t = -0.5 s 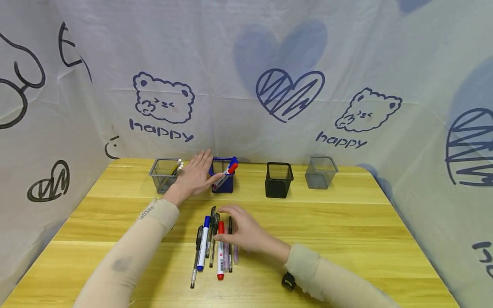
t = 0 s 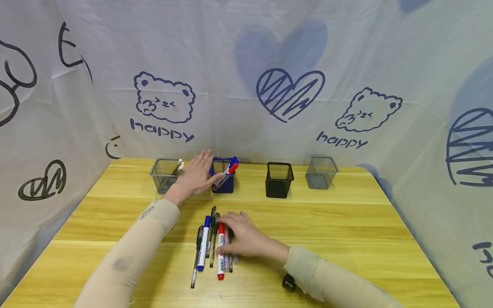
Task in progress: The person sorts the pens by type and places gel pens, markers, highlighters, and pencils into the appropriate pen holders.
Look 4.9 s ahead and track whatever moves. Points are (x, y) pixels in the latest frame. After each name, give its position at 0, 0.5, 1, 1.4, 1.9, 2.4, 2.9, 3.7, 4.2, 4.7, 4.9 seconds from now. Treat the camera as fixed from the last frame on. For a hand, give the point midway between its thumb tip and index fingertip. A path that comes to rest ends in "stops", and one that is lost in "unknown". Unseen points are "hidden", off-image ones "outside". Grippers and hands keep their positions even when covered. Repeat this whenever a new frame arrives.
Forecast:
red-capped white marker: (221, 250) (220, 251) (220, 249) (220, 246) (219, 245) (224, 236) (230, 215) (236, 168) (232, 152) (231, 157) (230, 159)
right hand: (217, 230) (216, 231) (215, 228) (214, 225) (215, 222) (222, 210) (233, 194) (246, 154) (238, 141) (234, 144) (233, 146)

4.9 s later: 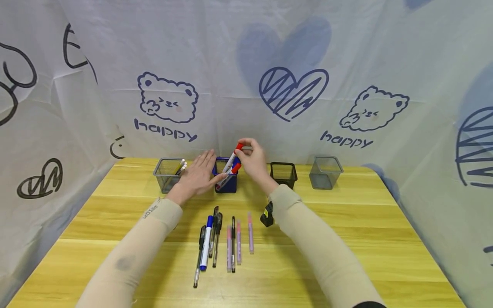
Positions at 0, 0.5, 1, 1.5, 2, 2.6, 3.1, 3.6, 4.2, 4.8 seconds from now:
red-capped white marker: (233, 159) (228, 169) stops
right hand: (236, 146) (232, 153) (235, 152) (237, 160) (228, 184) (210, 215) (206, 222) (205, 223) (205, 219) (209, 218)

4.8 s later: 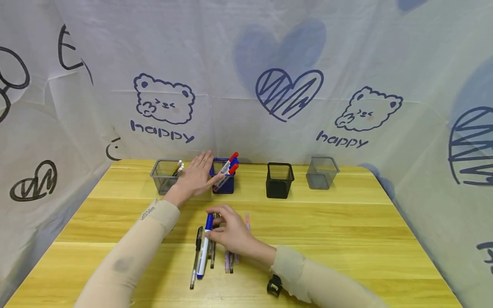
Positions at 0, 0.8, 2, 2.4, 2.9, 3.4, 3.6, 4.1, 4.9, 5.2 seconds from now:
blue-capped white marker: (205, 246) (214, 234) (241, 161) (232, 164) (225, 171) stops
right hand: (206, 219) (222, 209) (252, 154) (238, 154) (230, 161) (230, 166) (229, 167) (246, 159) (278, 164) (278, 166)

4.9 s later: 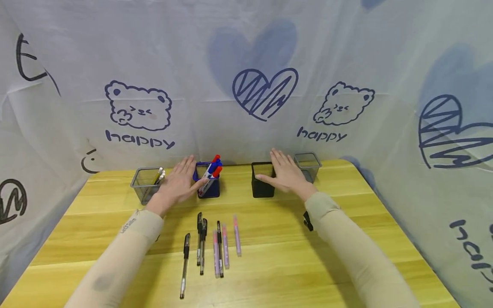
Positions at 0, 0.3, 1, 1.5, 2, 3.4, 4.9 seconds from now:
black gel pen: (185, 265) (185, 265) (185, 265) (185, 265) (185, 265) (187, 239) (248, 149)

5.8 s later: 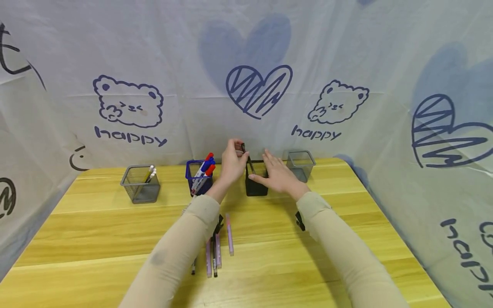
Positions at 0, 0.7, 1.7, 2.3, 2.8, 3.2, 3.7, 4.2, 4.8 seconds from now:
black gel pen: (191, 239) (191, 239) (191, 239) (191, 239) (190, 239) (189, 239) (185, 241) (182, 238) (179, 234)
left hand: (244, 147) (244, 152) (222, 161) (198, 192) (197, 211) (197, 216) (195, 216) (193, 214) (193, 211)

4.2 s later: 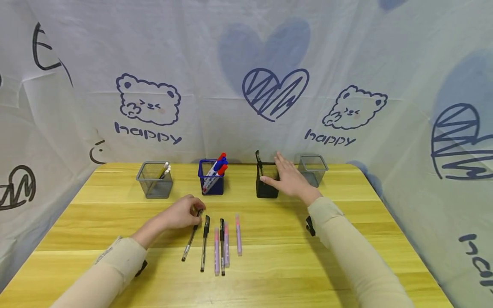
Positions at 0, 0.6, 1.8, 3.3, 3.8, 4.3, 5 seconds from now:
black gel pen: (193, 235) (190, 231) (244, 161) (263, 170) stops
left hand: (204, 212) (204, 209) (238, 142) (258, 157) (256, 154) (246, 158) (221, 193)

